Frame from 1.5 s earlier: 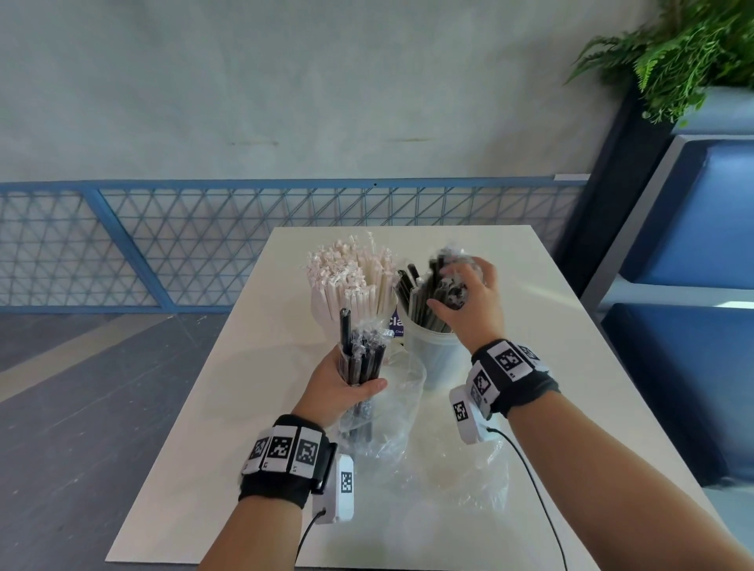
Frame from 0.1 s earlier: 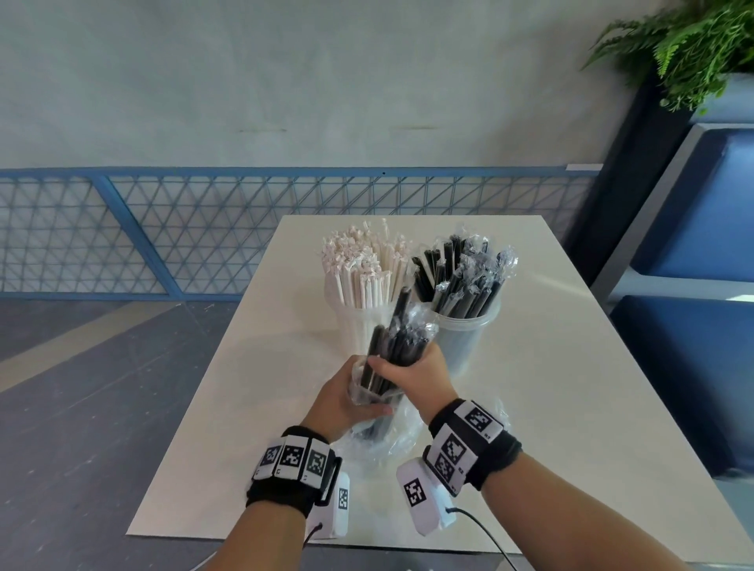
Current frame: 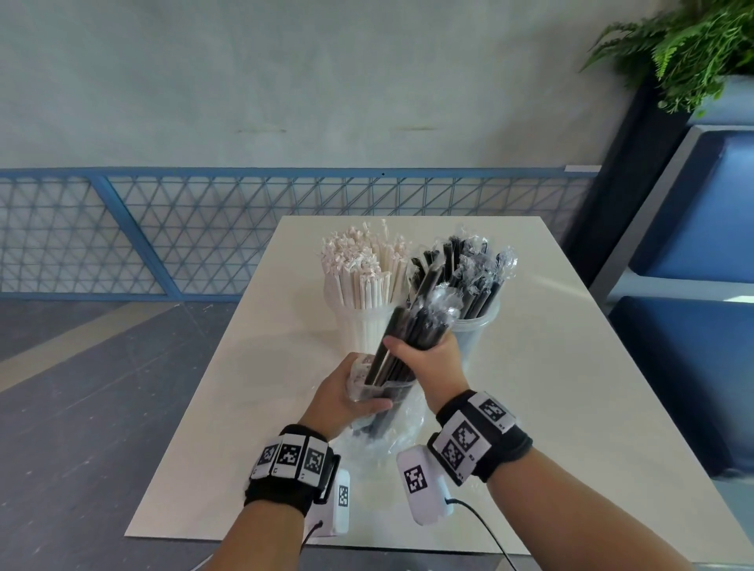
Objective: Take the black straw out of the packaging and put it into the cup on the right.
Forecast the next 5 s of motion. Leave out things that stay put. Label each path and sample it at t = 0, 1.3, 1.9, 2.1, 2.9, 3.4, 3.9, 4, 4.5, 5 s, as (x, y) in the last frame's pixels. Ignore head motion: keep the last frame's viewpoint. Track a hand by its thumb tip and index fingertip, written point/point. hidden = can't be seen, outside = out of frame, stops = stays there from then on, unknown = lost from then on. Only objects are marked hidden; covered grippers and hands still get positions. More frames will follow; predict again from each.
bundle of wrapped black straws: (406, 351) (464, 298) (521, 213) (485, 247) (473, 271) hidden hidden hidden hidden hidden
clear plastic packaging bag: (386, 421) (408, 416) (421, 405) (418, 402) (411, 372) (413, 330) (420, 360) (433, 380) (461, 408) (455, 428)
left hand: (395, 405)/(381, 366) (401, 376)/(399, 353) (401, 359)/(389, 334) (399, 348)/(384, 325) (389, 331)/(378, 307) (382, 302)/(368, 272) (400, 341)/(361, 301) (400, 350)/(369, 339) (407, 359)/(398, 371) (363, 359)/(361, 368)
right hand: (384, 342)/(398, 329) (436, 298)/(440, 290) (484, 207)/(496, 201) (454, 251)/(467, 243) (450, 279)/(480, 267) (456, 398)/(467, 348) (482, 404)/(491, 403) (491, 406)/(492, 399) (515, 395)/(516, 371) (509, 437)/(540, 379)

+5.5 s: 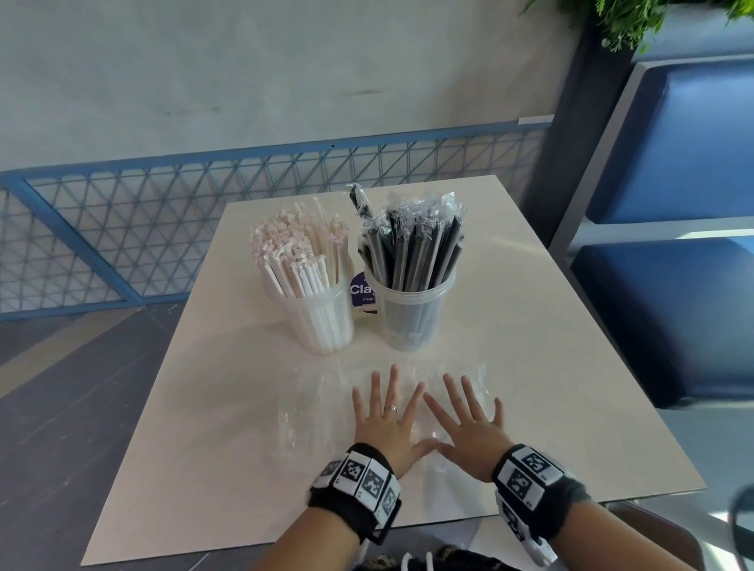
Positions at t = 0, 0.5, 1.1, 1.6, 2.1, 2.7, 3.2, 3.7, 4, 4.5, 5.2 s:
clear plastic packaging bag: (389, 418) (407, 419) (416, 408) (427, 406) stops
left hand: (444, 433)/(421, 377) (417, 453)/(398, 388) (395, 449)/(372, 381) (438, 292)/(390, 246) (430, 290)/(398, 244) (430, 229)/(372, 154) (417, 215)/(405, 191) (410, 214)/(378, 178) (410, 259)/(388, 216) (424, 253)/(388, 188) (397, 378)/(388, 332)
right hand: (430, 446)/(430, 394) (442, 455)/(453, 376) (461, 435)/(476, 358) (451, 304)/(491, 228) (399, 278)/(448, 183) (404, 215)/(437, 149) (422, 214)/(416, 188) (412, 220)/(436, 176) (406, 257)/(416, 202) (413, 227)/(430, 173) (424, 363)/(430, 327)

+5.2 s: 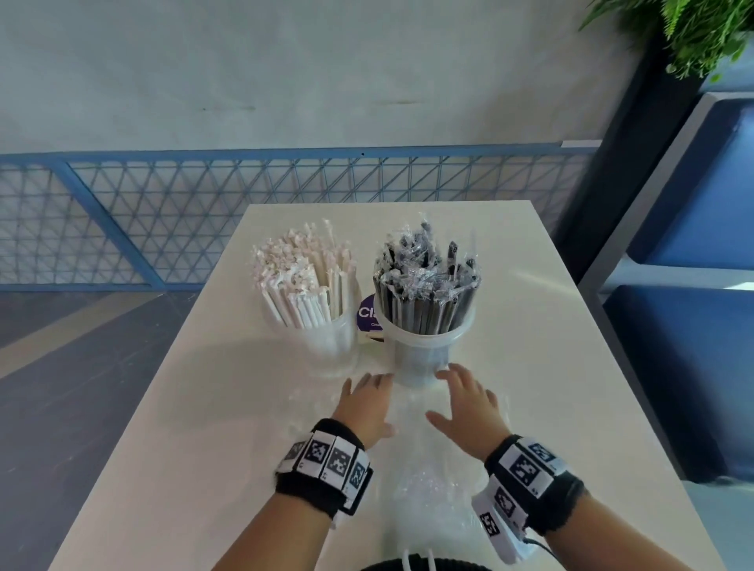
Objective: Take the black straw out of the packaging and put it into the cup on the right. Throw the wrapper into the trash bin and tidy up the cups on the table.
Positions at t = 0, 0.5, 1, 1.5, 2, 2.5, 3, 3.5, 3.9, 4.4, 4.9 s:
clear plastic packaging bag: (418, 465) (439, 497) (557, 391) (605, 411) (601, 452) outside hidden hidden hidden hidden hidden
left hand: (395, 422)/(391, 368) (402, 443)/(399, 443) (460, 400)/(456, 407) (502, 418)/(528, 401) (519, 449)/(526, 422) (644, 565)/(661, 548) unknown
right hand: (425, 411)/(438, 369) (463, 431)/(451, 417) (572, 422)/(652, 389) (576, 491)/(640, 428) (611, 544)/(655, 489) outside unknown

